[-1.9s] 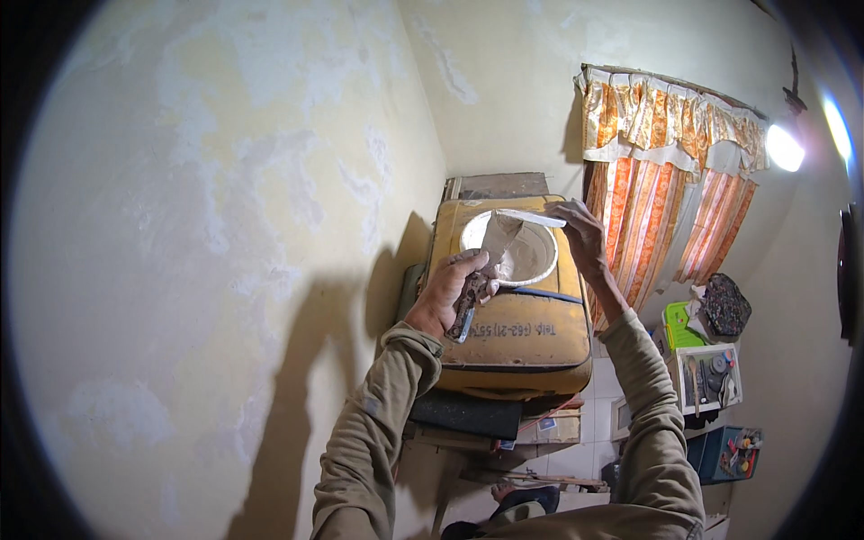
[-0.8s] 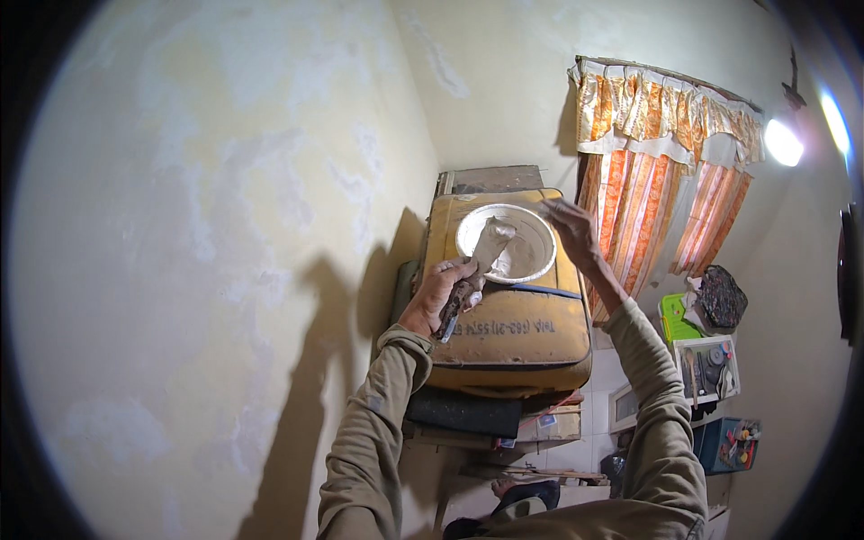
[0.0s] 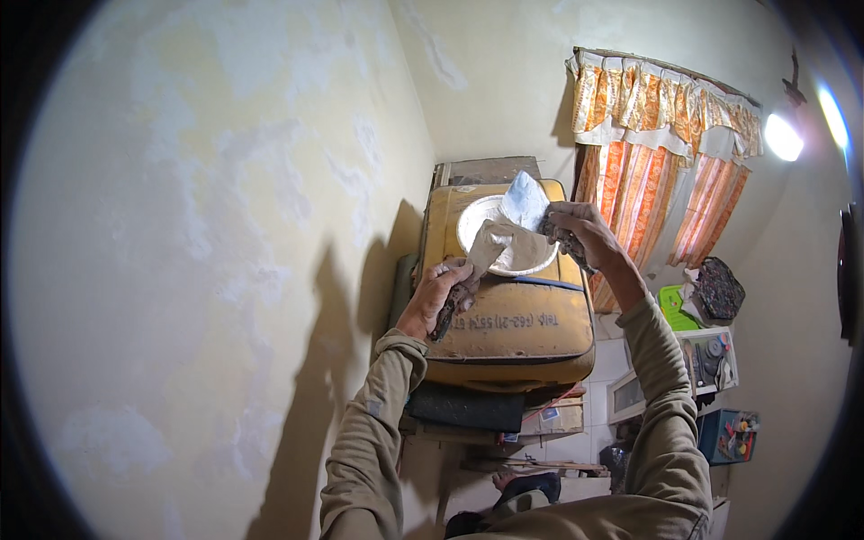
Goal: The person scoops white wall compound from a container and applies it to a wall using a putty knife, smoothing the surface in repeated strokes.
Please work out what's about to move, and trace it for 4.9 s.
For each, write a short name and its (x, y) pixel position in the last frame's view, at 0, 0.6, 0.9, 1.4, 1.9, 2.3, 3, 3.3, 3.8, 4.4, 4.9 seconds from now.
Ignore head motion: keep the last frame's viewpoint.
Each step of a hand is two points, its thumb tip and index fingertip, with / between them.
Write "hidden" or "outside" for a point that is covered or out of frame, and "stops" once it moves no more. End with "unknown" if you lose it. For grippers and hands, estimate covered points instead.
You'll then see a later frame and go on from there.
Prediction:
narrow putty knife: (473, 271) (473, 278) (447, 282) (439, 339) (437, 428) (425, 442) (390, 428) (392, 427) (395, 435) (395, 448) (402, 479)
wide putty knife: (544, 219) (543, 223) (540, 285) (530, 311) (500, 341) (477, 355) (469, 412) (459, 411) (450, 407) (453, 407) (460, 401)
left hand: (469, 264)/(476, 274) (470, 271)/(478, 280) (456, 285)/(463, 286) (427, 358)/(434, 329) (429, 422)/(451, 426) (416, 439)/(438, 443) (391, 440)/(406, 435) (400, 444)/(415, 442) (401, 450)/(416, 438) (396, 457)/(409, 447) (396, 488)/(415, 480)
right hand: (552, 218)/(540, 215) (550, 230)/(552, 216) (554, 284)/(544, 283) (538, 309)/(523, 299) (512, 343)/(506, 333) (497, 362)/(477, 351) (488, 407)/(475, 408) (474, 410)/(463, 410) (463, 406)/(452, 404) (469, 404)/(448, 400) (470, 393)/(453, 392)

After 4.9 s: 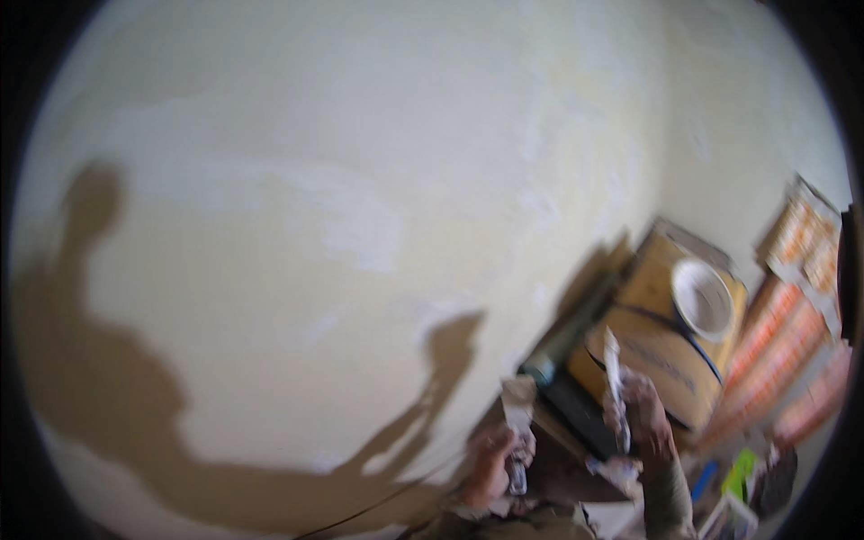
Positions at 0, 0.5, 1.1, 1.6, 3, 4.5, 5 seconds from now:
narrow putty knife: (518, 427) (475, 453) (454, 467) (444, 474) (432, 488) stops
wide putty knife: (616, 389) (559, 406) (543, 395) (541, 397) (541, 137) (550, 172) (540, 191)
left hand: (511, 430)/(524, 435) (466, 460)/(483, 462) (448, 471)/(461, 472) (433, 481)/(443, 480) (428, 492)/(438, 487) (424, 500)/(434, 498) (426, 500)/(436, 496)
right hand: (629, 386)/(614, 380) (571, 397)/(554, 392) (559, 387)/(542, 392) (555, 392)/(544, 405) (541, 179)/(544, 136) (551, 195)/(544, 187) (536, 225)/(542, 187)

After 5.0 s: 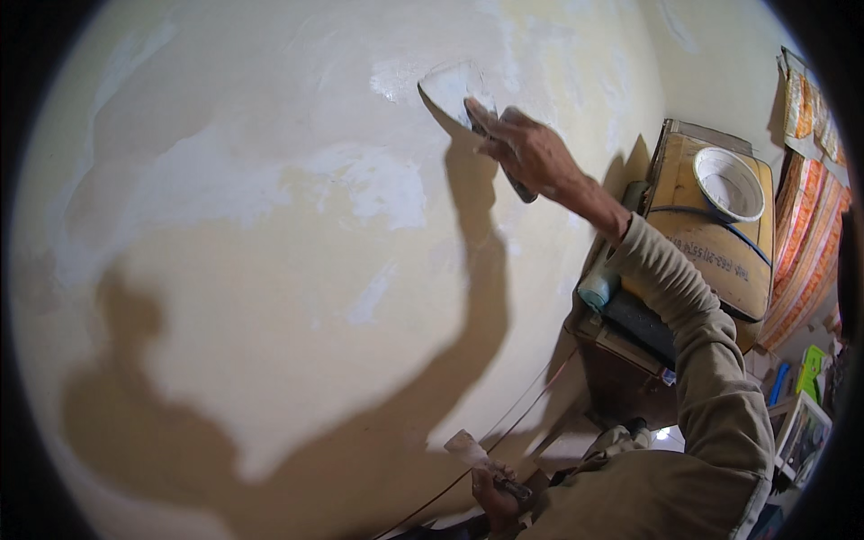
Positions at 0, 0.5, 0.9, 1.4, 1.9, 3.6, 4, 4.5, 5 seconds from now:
narrow putty knife: (482, 464) (484, 465) (487, 464) (487, 467) (487, 465) (475, 450) (487, 448) (483, 456) (490, 450)
wide putty knife: (475, 116) (477, 108) (494, 137) (494, 132) (516, 201) (535, 183) (473, 225) (518, 107) (471, 175)
right hand: (486, 151)/(476, 111) (484, 128)/(478, 104) (502, 177)/(490, 136) (492, 156)/(492, 128) (525, 228)/(515, 188) (532, 198)/(535, 168) (481, 248)/(472, 214) (529, 132)/(511, 99) (476, 197)/(467, 160)

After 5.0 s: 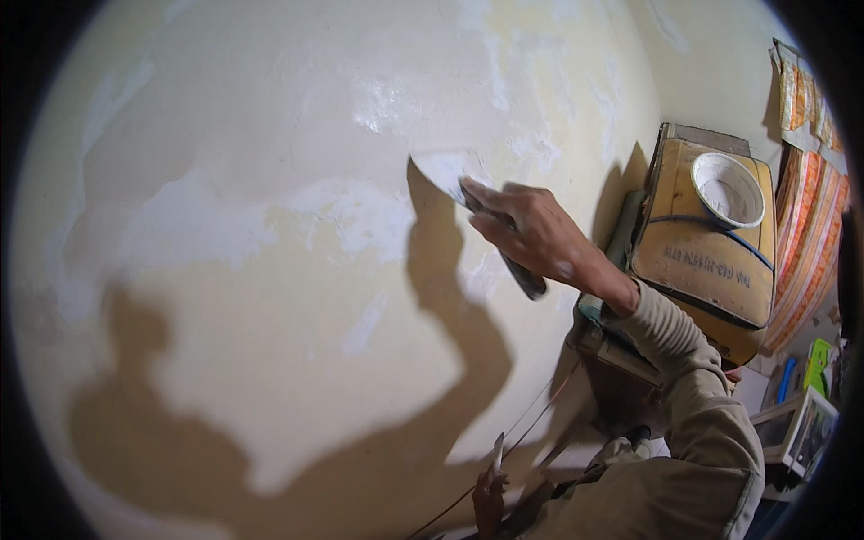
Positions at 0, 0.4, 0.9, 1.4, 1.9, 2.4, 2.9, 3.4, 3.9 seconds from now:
narrow putty knife: (495, 463) (499, 463) (504, 465) (504, 467) (509, 464) (513, 460) (511, 459) (513, 462) (519, 463)
wide putty knife: (473, 197) (501, 92) (451, 149) (506, 67) (444, 132) (539, 68) (429, 29) (534, 5) (441, 71)
left hand: (499, 477)/(501, 471) (497, 472)/(498, 462) (506, 476)/(504, 464) (502, 478)/(501, 469) (507, 477)/(503, 466) (511, 474)/(506, 463) (513, 479)/(513, 473) (513, 478)/(514, 473) (521, 478)/(518, 464)
right hand: (478, 220)/(469, 181) (514, 115)/(493, 83) (461, 172)/(453, 158) (515, 94)/(499, 62) (455, 144)/(439, 119) (554, 92)/(532, 60) (473, 24)/(426, 16) (537, 16)/(533, 5) (447, 107)/(439, 63)

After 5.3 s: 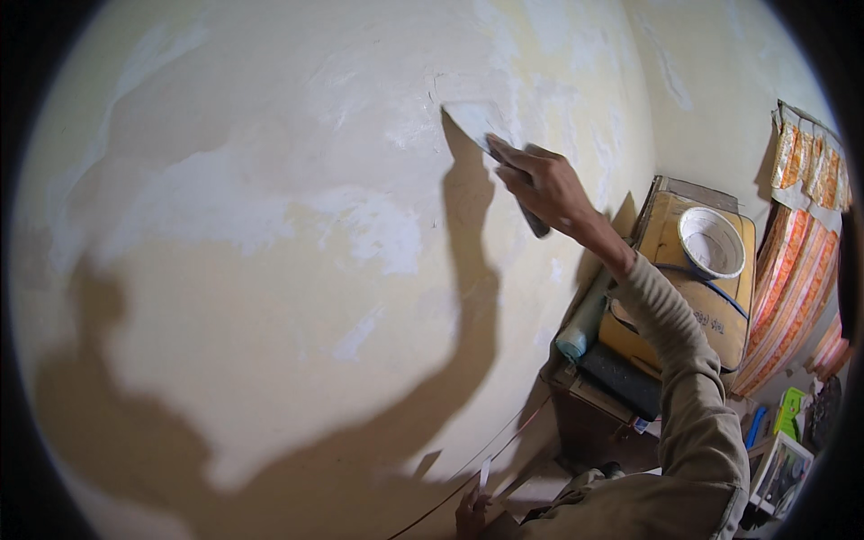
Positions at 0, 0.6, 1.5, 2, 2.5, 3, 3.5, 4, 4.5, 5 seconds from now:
narrow putty knife: (482, 485) (490, 480) (489, 481) (494, 487) (487, 488) (472, 458) (441, 424) (437, 452) (443, 473) (453, 483)
wide putty knife: (491, 143) (466, 118) (521, 56) (514, 169) (542, 213) (513, 397) (539, 372) (543, 329) (480, 295) (534, 245)
left hand: (483, 501)/(475, 487) (489, 494)/(488, 486) (489, 491)/(490, 483) (495, 493)/(497, 494) (488, 501)/(489, 498) (469, 463)/(483, 466) (438, 441)/(446, 429) (431, 466)/(435, 443) (447, 489)/(444, 476) (455, 495)/(455, 488)
right hand: (505, 171)/(494, 141) (467, 139)/(471, 151) (530, 76)/(516, 50) (521, 191)/(519, 167) (543, 232)/(542, 214) (534, 414)/(508, 394) (557, 381)/(545, 384) (560, 349)/(537, 345) (472, 323)/(478, 288) (533, 249)/(524, 263)

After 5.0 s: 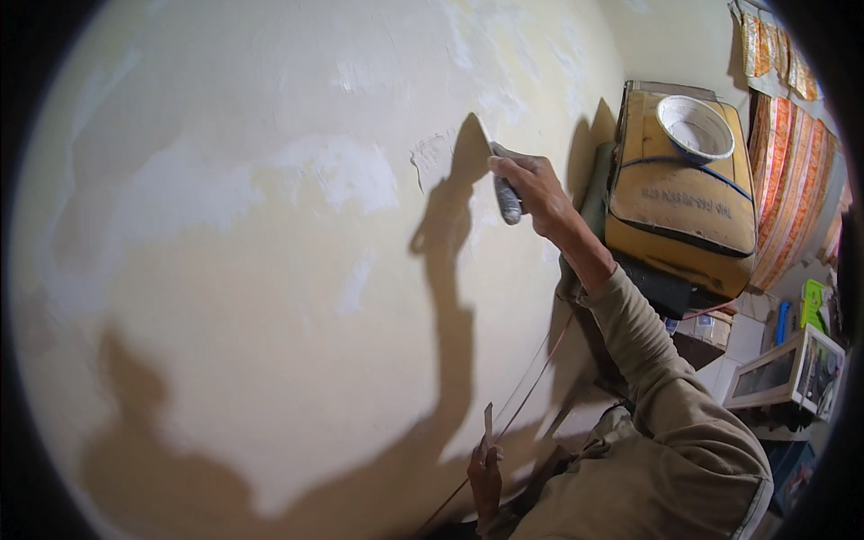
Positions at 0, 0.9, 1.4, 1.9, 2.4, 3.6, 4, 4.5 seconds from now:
narrow putty knife: (487, 435) (485, 449) (487, 448) (490, 448) (489, 451) (491, 461) (493, 460) (496, 454)
wide putty knife: (495, 154) (485, 158) (448, 248) (427, 270) (463, 262) (445, 208) (481, 269) (506, 251)
left hand: (492, 448)/(491, 440) (489, 461)/(492, 457) (493, 459)/(494, 455) (495, 463)/(490, 450) (496, 464)/(491, 453) (498, 474)/(500, 470) (499, 469)/(498, 460) (503, 467)/(504, 462)
right hand: (495, 157)/(491, 176) (484, 162)/(474, 163) (458, 277)/(452, 238) (440, 302)/(436, 287) (476, 281)/(466, 251) (472, 232)/(439, 203) (501, 295)/(477, 265) (526, 270)/(501, 241)

